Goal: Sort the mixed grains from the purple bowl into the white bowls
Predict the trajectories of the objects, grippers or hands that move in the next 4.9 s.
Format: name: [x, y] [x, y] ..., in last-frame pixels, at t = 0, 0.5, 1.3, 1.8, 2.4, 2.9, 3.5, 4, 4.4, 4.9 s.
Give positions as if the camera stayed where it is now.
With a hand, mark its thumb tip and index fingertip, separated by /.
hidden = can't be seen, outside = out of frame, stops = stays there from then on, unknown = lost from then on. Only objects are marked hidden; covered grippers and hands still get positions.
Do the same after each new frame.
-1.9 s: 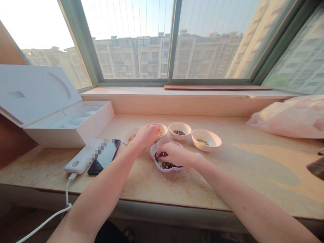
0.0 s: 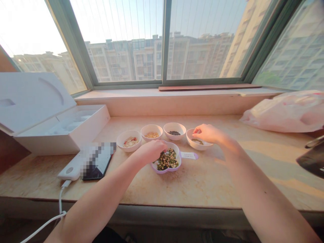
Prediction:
dark bean: hidden hidden hidden [162, 152] [167, 132] [177, 130] hidden hidden hidden hidden
left hand: [157, 151]/[164, 157] [159, 143]/[167, 147] [149, 131]/[153, 131] [151, 132]/[155, 131] [155, 133]/[159, 134] [158, 157]/[167, 160] [157, 157]/[166, 161] [156, 151]/[168, 154] [162, 143]/[172, 143] [169, 139]/[173, 138]
right hand: [194, 136]/[193, 137] [187, 132]/[187, 134] [169, 150]/[163, 155] [164, 152]/[162, 158] [169, 134]/[168, 139] [178, 130]/[175, 131] [172, 135]/[172, 138] [172, 135]/[172, 138] [170, 137]/[170, 140] [163, 141]/[165, 145]

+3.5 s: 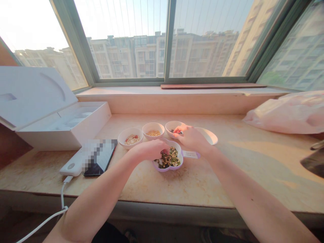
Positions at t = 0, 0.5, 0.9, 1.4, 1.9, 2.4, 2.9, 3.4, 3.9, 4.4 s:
yellow grain: hidden hidden hidden hidden hidden [170, 156] [169, 155] [154, 129] [153, 130] hidden
left hand: [158, 155]/[167, 159] [157, 149]/[170, 153] [163, 141]/[174, 142] [171, 137]/[175, 137] [163, 154]/[169, 158] [166, 157]/[169, 164] [166, 159]/[169, 160] [154, 129]/[156, 134] [151, 131]/[155, 134] [154, 135]/[157, 136]
right hand: [174, 133]/[174, 137] [174, 133]/[173, 136] [172, 135]/[171, 138] [165, 139]/[167, 143] [189, 129]/[191, 132] [197, 137]/[196, 138] [194, 132]/[195, 134] [175, 137]/[175, 140] [165, 158]/[160, 161] [161, 158]/[161, 158]

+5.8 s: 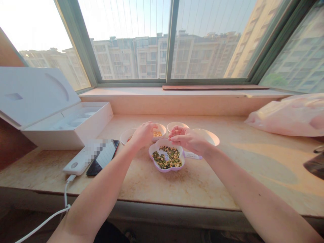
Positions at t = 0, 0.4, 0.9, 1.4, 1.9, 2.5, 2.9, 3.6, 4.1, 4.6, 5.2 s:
dark bean: hidden hidden hidden [161, 147] [168, 144] [177, 130] hidden hidden hidden hidden hidden
left hand: [153, 130]/[159, 130] [171, 136]/[173, 136] [157, 129]/[158, 135] [153, 131]/[153, 137] [156, 130]/[157, 133] [161, 151]/[165, 156] unknown
right hand: [171, 141]/[172, 133] [170, 137]/[173, 128] [169, 147]/[168, 146] [169, 150]/[164, 153] [170, 146]/[170, 144] [180, 131]/[177, 131] [178, 133]/[176, 132] [176, 134]/[174, 133] [179, 133]/[177, 133] [167, 151]/[165, 150] [169, 150]/[163, 154]

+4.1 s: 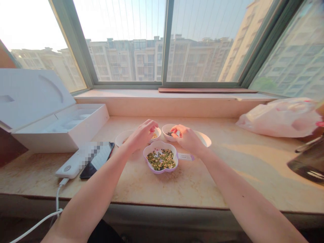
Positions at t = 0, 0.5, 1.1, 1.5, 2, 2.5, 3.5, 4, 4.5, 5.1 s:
dark bean: hidden hidden [156, 150] [157, 151] [170, 132] [172, 129] hidden hidden hidden hidden
left hand: [150, 132]/[157, 129] [149, 133]/[154, 131] [153, 134]/[158, 132] [155, 135]/[160, 135] [156, 139]/[160, 143] [158, 153]/[162, 159] [159, 152]/[161, 156] [157, 150]/[159, 156] [157, 150]/[163, 154] [162, 144]/[163, 138]
right hand: [173, 135]/[171, 135] [161, 152]/[159, 151] [164, 151]/[158, 156] [162, 152]/[157, 156] [171, 133]/[168, 133] [176, 132]/[170, 130] [170, 137]/[166, 137] [169, 137]/[166, 137] stops

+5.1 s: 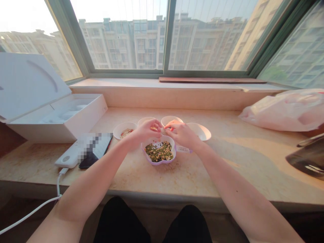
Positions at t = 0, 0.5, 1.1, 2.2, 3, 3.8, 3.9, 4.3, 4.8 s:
left hand: [161, 137]/[162, 130] [159, 130]/[159, 124] [164, 130]/[162, 124] [160, 146]/[164, 152] [162, 131]/[169, 127] [158, 133]/[163, 131] [158, 136]/[159, 138] [158, 140]/[157, 143] [156, 141]/[157, 143]
right hand: [167, 130]/[164, 131] [171, 127]/[167, 127] [161, 133]/[160, 132] [174, 125]/[171, 124] [166, 131]/[163, 130] [168, 127]/[169, 129] [172, 125]/[171, 126] [174, 123]/[171, 123] [170, 126]/[168, 125]

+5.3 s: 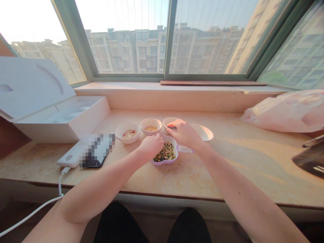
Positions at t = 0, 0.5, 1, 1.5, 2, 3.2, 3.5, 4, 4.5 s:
green bean: hidden hidden hidden hidden [154, 154] [171, 127] [192, 130] [196, 132] hidden
left hand: [158, 142]/[158, 142] [158, 143]/[158, 145] [153, 131]/[154, 134] [146, 123]/[147, 126] [153, 126]/[154, 130] [156, 133]/[159, 138] [161, 156]/[159, 153] [158, 147]/[162, 152] [156, 145]/[171, 147]
right hand: [169, 129]/[167, 129] [167, 132]/[165, 132] [165, 140]/[165, 144] [157, 162]/[153, 150] [154, 156]/[155, 155] [172, 128]/[173, 134] [192, 132]/[194, 134] [198, 135]/[195, 135] [196, 134]/[193, 133]

